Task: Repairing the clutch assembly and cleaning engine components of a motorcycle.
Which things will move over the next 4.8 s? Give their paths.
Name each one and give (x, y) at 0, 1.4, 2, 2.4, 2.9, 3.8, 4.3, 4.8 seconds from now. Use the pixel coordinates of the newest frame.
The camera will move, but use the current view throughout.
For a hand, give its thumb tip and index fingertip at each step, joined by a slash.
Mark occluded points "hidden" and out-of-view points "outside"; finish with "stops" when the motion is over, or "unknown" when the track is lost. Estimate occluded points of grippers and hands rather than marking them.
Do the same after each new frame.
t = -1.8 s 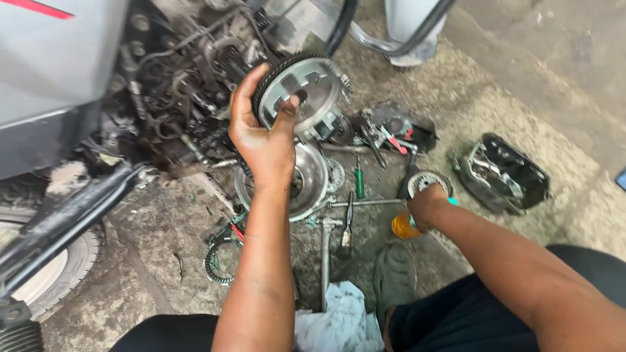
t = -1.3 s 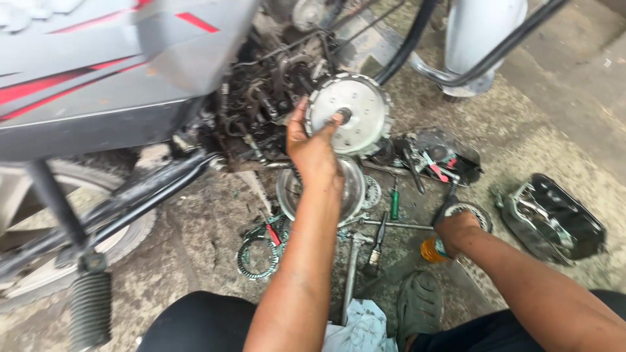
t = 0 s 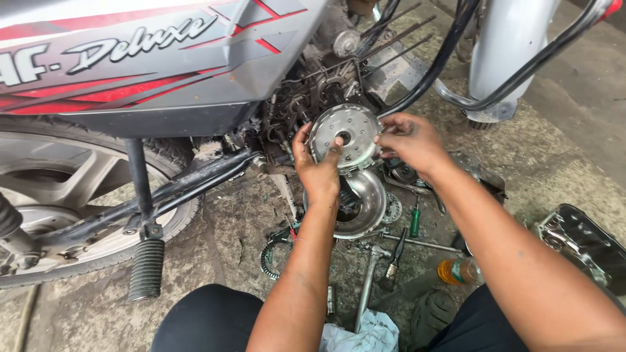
silver clutch basket with ring gear: (344, 138) (312, 121) (315, 119) (317, 114) (320, 113) (320, 117) stops
left hand: (341, 139)/(311, 124) (308, 133)/(280, 131) (309, 137)/(283, 130) (311, 136)/(285, 135) (312, 135)/(287, 134) (299, 141)/(279, 135) (298, 138)/(280, 140) (300, 140)/(276, 142)
right hand: (376, 138)/(376, 125) (343, 127)/(347, 121) (343, 126)/(345, 119) (340, 121)/(344, 118) (340, 125)/(349, 114) (322, 142)/(325, 135) (344, 145)/(339, 145) (330, 146)/(328, 143)

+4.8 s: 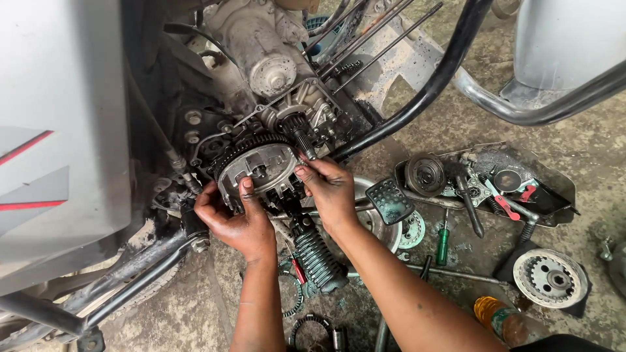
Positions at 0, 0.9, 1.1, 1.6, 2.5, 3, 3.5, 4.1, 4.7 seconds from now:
silver clutch basket with ring gear: (257, 170) (248, 171) (247, 171) (245, 168) (232, 179) stops
left hand: (247, 179)/(214, 186) (237, 176)/(202, 184) (236, 174)/(205, 184) (234, 168)/(206, 185) (253, 237)/(227, 231) (246, 223)/(240, 212) (264, 225)/(246, 192) (269, 231)/(242, 188) (275, 236)/(245, 186)
right hand: (298, 170)/(297, 163) (287, 163)/(294, 161) (287, 161)/(296, 159) (281, 156)/(287, 151) (294, 192)/(290, 179) (274, 194)/(272, 185) (265, 189)/(258, 180) stops

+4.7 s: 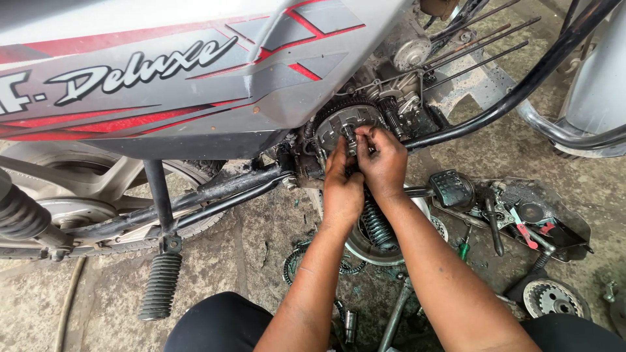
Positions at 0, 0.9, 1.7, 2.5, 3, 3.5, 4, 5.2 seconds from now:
red-handled pliers: (525, 233) (525, 233) (525, 233) (498, 220) (511, 213) stops
black socket tool with handle: (492, 220) (492, 220) (492, 220) (495, 191) (497, 194) (499, 197) stops
small splined metal washer: hidden hidden hidden hidden hidden hidden (469, 186) (473, 206)
left hand: (356, 175)/(341, 135) (347, 162)/(335, 126) (423, 296)/(425, 275) (375, 321)/(376, 297) (376, 325)/(371, 301) (381, 323)/(374, 303) (382, 316)/(376, 294) (431, 259)/(436, 262)
right hand: (359, 136)/(360, 129) (363, 149)/(361, 128) (545, 218)/(546, 207) (496, 211)/(502, 206) (454, 198)/(458, 195) (454, 202)/(455, 197) (469, 186)/(466, 183) (470, 213)/(469, 211)

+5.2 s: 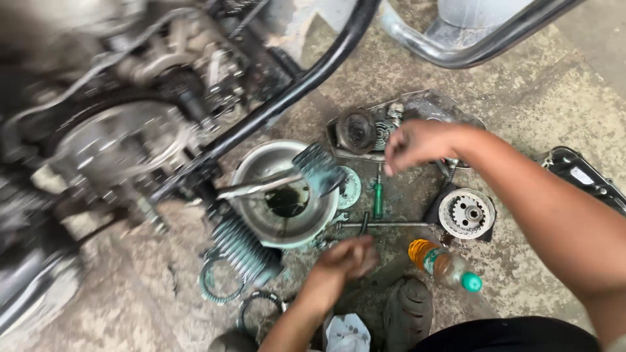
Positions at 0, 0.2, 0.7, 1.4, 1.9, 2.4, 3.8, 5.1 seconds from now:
round steel bowl: (285, 194) (285, 194) (285, 194) (285, 194) (288, 188) (296, 196) stops
small splined metal washer: (391, 164) (372, 231) (350, 255) hidden hidden hidden hidden (330, 243)
left hand: (357, 249)/(367, 243) (359, 227)/(382, 222) (331, 256)/(350, 245) (292, 212)/(293, 205) (306, 195)/(302, 197) (303, 212)/(304, 205) (296, 221)/(298, 216) (331, 242)/(338, 233)
right hand: (388, 175)/(389, 170) (381, 253)/(380, 236) (355, 259)/(346, 244) (337, 247)/(333, 232) (312, 258)/(309, 240) (317, 265)/(313, 244) (310, 218)/(305, 208) (365, 234)/(353, 220)

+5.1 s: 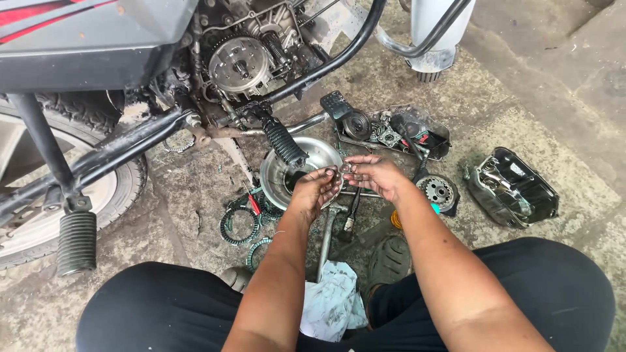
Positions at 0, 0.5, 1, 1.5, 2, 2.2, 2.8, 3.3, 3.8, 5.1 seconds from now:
square metal clutch lifter plate: (389, 138) (389, 138) (389, 138) (389, 138) (384, 128) (384, 129) (409, 135) stops
black socket tool with handle: (404, 134) (404, 134) (404, 134) hidden hidden hidden (402, 120) hidden hidden hidden
small splined metal washer: (330, 176) (336, 176) (323, 188) (324, 191) (323, 197) (325, 197) (321, 197) (323, 199) hidden hidden
left hand: (331, 173)/(335, 171) (332, 180)/(333, 171) (324, 188)/(326, 181) (326, 192)/(327, 188) (324, 198)/(325, 193) (325, 197)/(326, 193) (323, 198)/(324, 194) (324, 198)/(325, 195) (313, 199)/(312, 195) (303, 192)/(302, 189)
right hand: (354, 167)/(347, 161) (347, 173)/(343, 165) (388, 141)/(386, 136) (390, 135)/(388, 134) (384, 134)/(384, 127) (387, 135)/(385, 128) (408, 131)/(412, 127) (380, 136)/(386, 131) (363, 138)/(365, 129) (328, 197)/(333, 190)

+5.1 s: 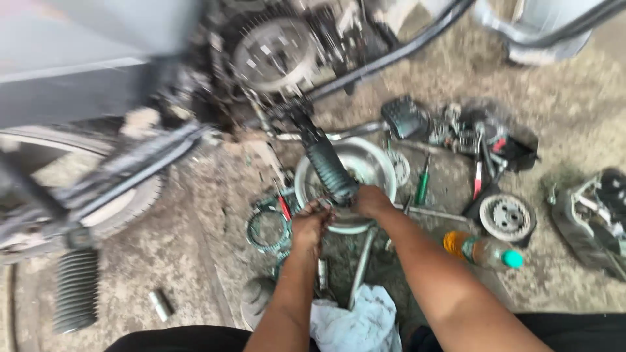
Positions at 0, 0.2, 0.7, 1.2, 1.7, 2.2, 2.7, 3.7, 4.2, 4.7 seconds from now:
small splined metal washer: hidden hidden hidden hidden hidden (291, 213) (293, 218) (292, 170) (275, 135) (300, 138)
thin metal washer: hidden hidden (391, 233) (349, 198) (322, 92) (304, 60) (296, 65) (296, 68) hidden hidden
left hand: (327, 208)/(326, 202) (339, 227)/(343, 222) (305, 254)/(326, 250) (288, 230)/(314, 221) (278, 219)/(306, 209) (273, 219)/(301, 206) (272, 218)/(300, 210) (284, 183)/(294, 171) (277, 136)/(275, 115) (278, 143)/(294, 125)
right hand: (355, 209)/(362, 201) (375, 213)/(375, 210) (400, 249)/(388, 236) (351, 197)/(347, 185) (325, 97)/(325, 93) (303, 65)/(303, 59) (293, 67)/(299, 60) (290, 75)/(307, 63) (296, 126)/(291, 108) (311, 132)/(309, 122)

